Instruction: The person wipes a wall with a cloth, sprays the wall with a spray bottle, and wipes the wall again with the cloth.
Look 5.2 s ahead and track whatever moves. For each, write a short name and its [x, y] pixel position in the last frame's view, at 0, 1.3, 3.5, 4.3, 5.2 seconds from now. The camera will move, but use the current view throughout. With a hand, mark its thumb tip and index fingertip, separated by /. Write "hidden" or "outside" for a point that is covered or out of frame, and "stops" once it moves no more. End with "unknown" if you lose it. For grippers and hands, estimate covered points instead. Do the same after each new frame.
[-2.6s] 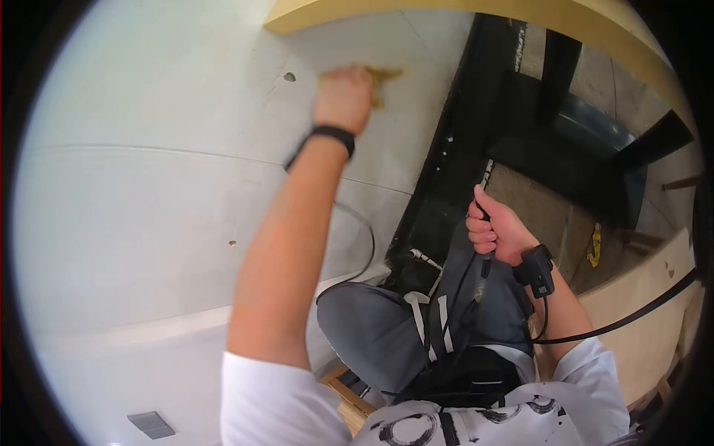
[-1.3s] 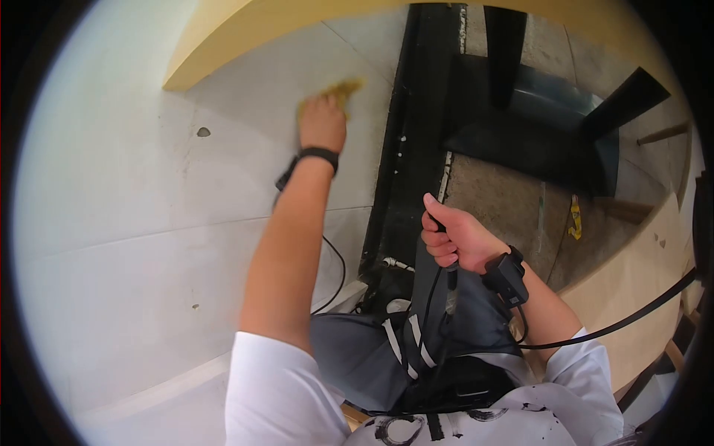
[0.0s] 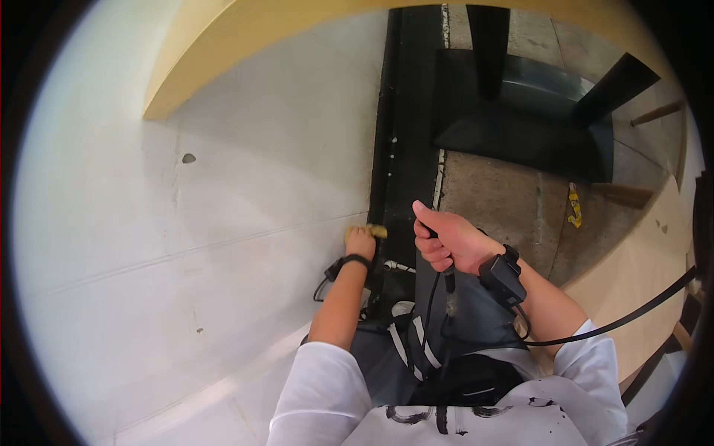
yellow cloth: [371, 232] [239, 295] [176, 171] [205, 206] [251, 253]
left hand: [371, 239]/[366, 236] [226, 333]/[216, 283] [173, 196]/[170, 175] [207, 244]/[200, 231] [238, 276]/[236, 259]

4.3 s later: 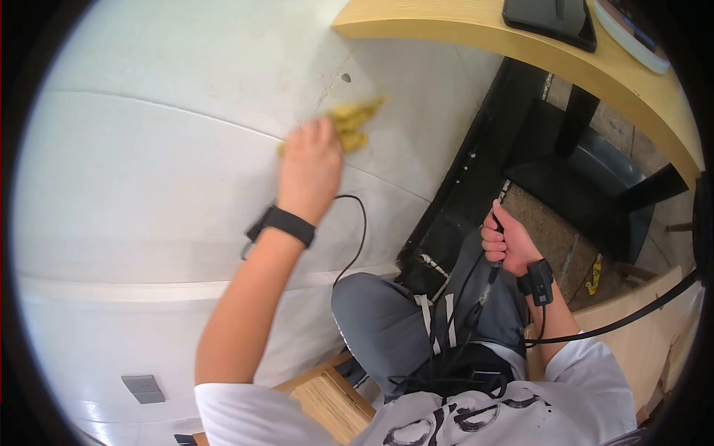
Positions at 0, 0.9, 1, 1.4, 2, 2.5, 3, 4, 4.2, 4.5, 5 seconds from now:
yellow cloth: [346, 125] [354, 183] [352, 187] [275, 139] [206, 131] [292, 179] [289, 141] [375, 202] [328, 107] [351, 160] [360, 162]
left hand: [331, 155]/[328, 142] [332, 197]/[336, 182] [332, 201]/[333, 188] [242, 167]/[253, 140] [165, 162]/[177, 130] [264, 182]/[269, 172] [259, 168]/[268, 146] [361, 197]/[360, 191] [298, 116]/[303, 109] [335, 174]/[333, 167] [341, 155]/[341, 146]

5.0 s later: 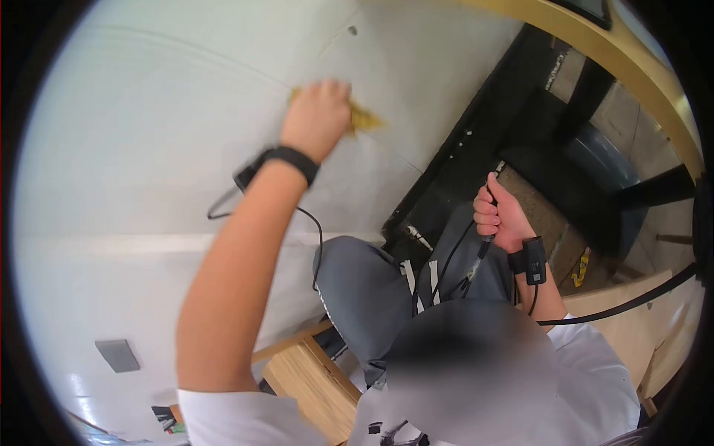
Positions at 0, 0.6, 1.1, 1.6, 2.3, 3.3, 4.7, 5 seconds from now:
yellow cloth: [356, 116] [393, 93] [421, 171] [431, 204] [430, 148] [450, 190] [410, 123] [409, 185]
left hand: [336, 108]/[336, 98] [377, 95]/[375, 95] [412, 176]/[409, 170] [423, 199]/[425, 196] [411, 152]/[426, 141] [439, 193]/[446, 185] [400, 144]/[403, 132] [399, 194]/[399, 190]

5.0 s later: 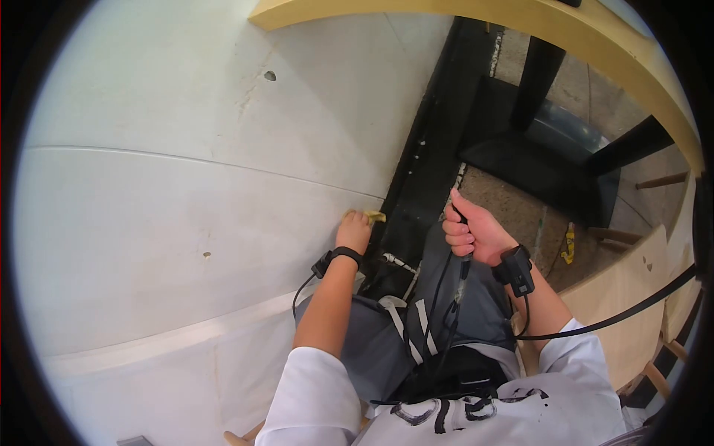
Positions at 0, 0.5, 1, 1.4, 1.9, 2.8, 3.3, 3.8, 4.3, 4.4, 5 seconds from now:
yellow cloth: [373, 216] [377, 215] [380, 215] [383, 214] [374, 223] [355, 241] [361, 217] [359, 264] [369, 247] [368, 247] [354, 250]
left hand: [365, 228]/[365, 224] [371, 244]/[367, 242] [372, 238]/[368, 239] [377, 223]/[375, 221] [377, 220]/[374, 219] [348, 232]/[346, 231] [355, 225]/[355, 223] [355, 253]/[353, 252] [359, 247]/[358, 246] [358, 246]/[358, 246] [343, 247]/[347, 243]

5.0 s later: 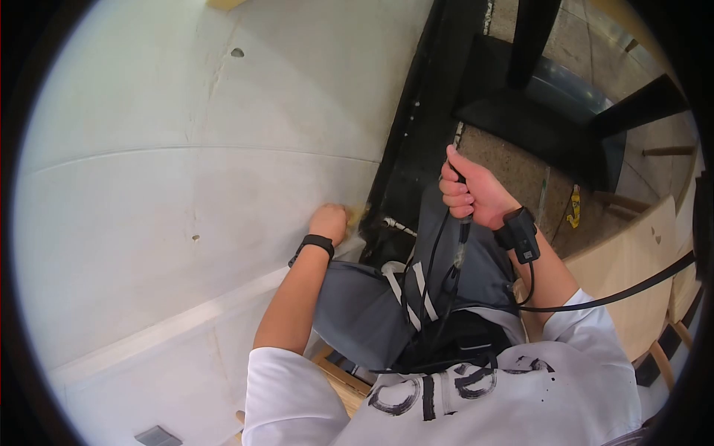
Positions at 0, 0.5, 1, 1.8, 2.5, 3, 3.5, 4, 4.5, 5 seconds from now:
yellow cloth: [350, 216] [352, 177] [325, 115] [353, 158] [347, 131] [354, 167] [350, 226] [333, 243] [238, 81] hidden
left hand: [338, 214]/[342, 210] [336, 200]/[343, 196] [303, 158]/[315, 146] [337, 184]/[339, 183] [329, 166]/[335, 165] [338, 171]/[342, 170] [343, 213]/[342, 214] [330, 225]/[331, 225] [178, 140]/[183, 95] unknown

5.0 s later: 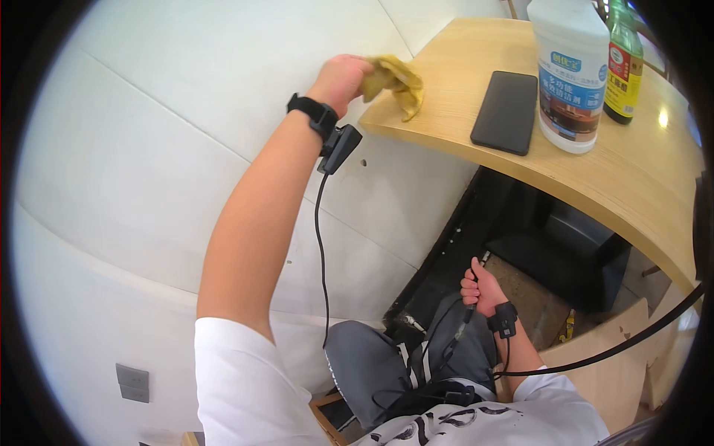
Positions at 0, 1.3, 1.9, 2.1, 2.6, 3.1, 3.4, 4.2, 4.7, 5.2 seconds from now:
yellow cloth: [393, 84] [400, 110] [400, 110] [400, 110] [400, 110] [400, 110] [400, 110] hidden hidden hidden
white spray bottle: [571, 69] [564, 81] [358, 253] [381, 271] [391, 291] [377, 299] [375, 307] [475, 179] [588, 82] [599, 77]
left hand: [370, 61]/[369, 60] outside [340, 228]/[341, 213] [365, 244]/[365, 242] [373, 268]/[371, 263] [355, 284]/[355, 277] [352, 291]/[352, 285] [430, 39]/[435, 6] unknown

